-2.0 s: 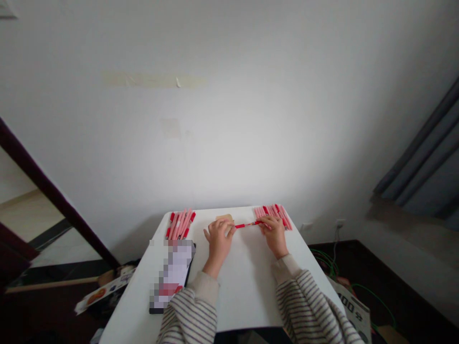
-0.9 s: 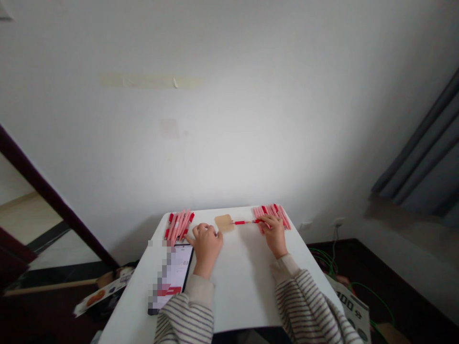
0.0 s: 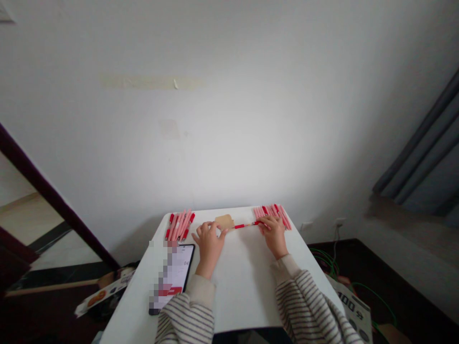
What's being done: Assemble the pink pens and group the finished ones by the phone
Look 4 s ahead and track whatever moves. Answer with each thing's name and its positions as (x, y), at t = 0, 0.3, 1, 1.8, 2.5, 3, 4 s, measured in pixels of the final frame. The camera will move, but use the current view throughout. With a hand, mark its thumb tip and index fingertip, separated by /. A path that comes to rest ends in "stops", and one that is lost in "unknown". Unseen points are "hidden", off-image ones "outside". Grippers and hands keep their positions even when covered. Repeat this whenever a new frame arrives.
pink pen barrel with red grip: (241, 226) (240, 228) (242, 225) (242, 223) (238, 236) (242, 232) (247, 226)
left hand: (224, 231)/(220, 228) (228, 232)/(229, 230) (221, 230)/(223, 229) (215, 227)/(216, 228) (223, 229)/(225, 228) (223, 227)/(224, 227) (222, 237)/(221, 239)
right hand: (260, 220)/(256, 221) (258, 221)/(255, 221) (261, 220)/(257, 220) (262, 220)/(258, 219) (247, 233)/(244, 234) (245, 234)/(245, 233) (250, 228)/(249, 227)

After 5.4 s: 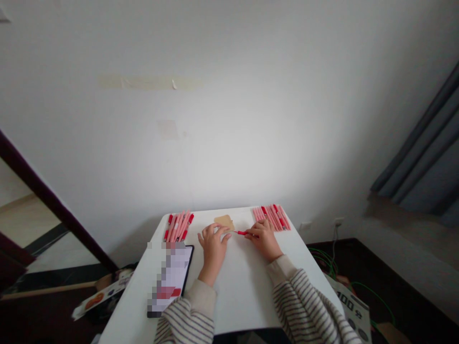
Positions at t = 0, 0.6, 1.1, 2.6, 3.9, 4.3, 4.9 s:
red ink refill: (231, 231) (231, 230) (220, 224) (220, 229) hidden (222, 232) (222, 232)
left hand: (228, 236)/(228, 229) (223, 231)/(224, 229) (212, 231)/(212, 230) (225, 239)/(226, 232) (223, 235)/(224, 232) (226, 240)/(225, 240) (227, 241)/(224, 236)

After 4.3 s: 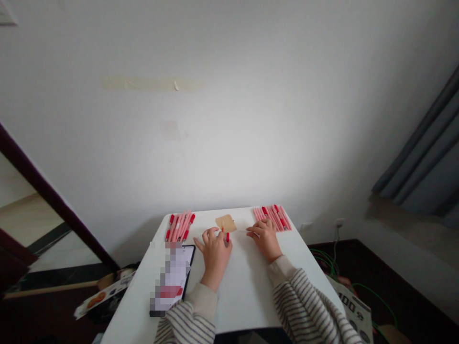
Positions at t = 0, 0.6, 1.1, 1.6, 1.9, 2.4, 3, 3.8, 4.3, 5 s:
left hand: (227, 240)/(226, 240) (228, 241)/(225, 236) (237, 239)/(238, 236) (233, 237)/(237, 237) (230, 236)/(235, 237) (234, 234)/(235, 232) (236, 235)/(234, 230) (235, 234)/(235, 236) stops

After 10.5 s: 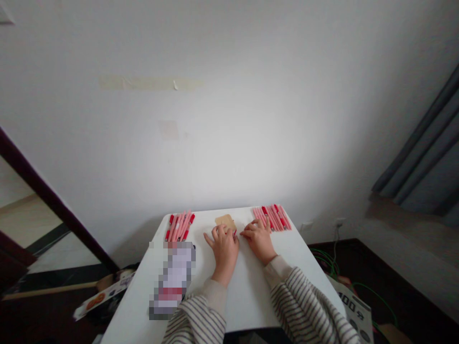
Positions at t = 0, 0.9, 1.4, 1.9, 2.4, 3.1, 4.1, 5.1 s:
left hand: (234, 237)/(234, 233) (224, 243)/(217, 232) (225, 247)/(215, 234) (225, 247)/(215, 233) (228, 240)/(225, 230) (235, 232)/(236, 232) (240, 235)/(242, 235) (241, 236)/(241, 234)
right hand: (244, 234)/(238, 234) (256, 230)/(250, 226) (258, 230)/(250, 228) (244, 236)/(237, 235) (245, 233)/(240, 232) (251, 229)/(246, 226) (246, 234)/(242, 233) (248, 230)/(245, 229)

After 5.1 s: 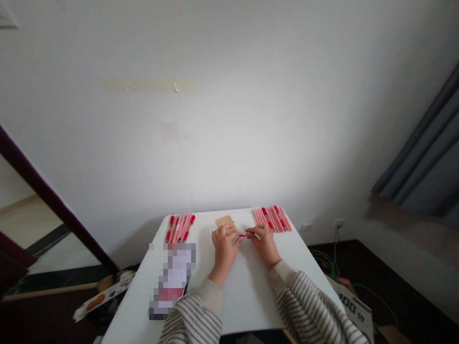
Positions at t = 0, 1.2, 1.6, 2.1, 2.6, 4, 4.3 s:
left hand: (242, 237)/(242, 235) (232, 234)/(232, 231) (234, 234)/(235, 232) (237, 237)/(238, 234) (236, 237)/(234, 232) (233, 240)/(232, 237) (233, 241)/(231, 241)

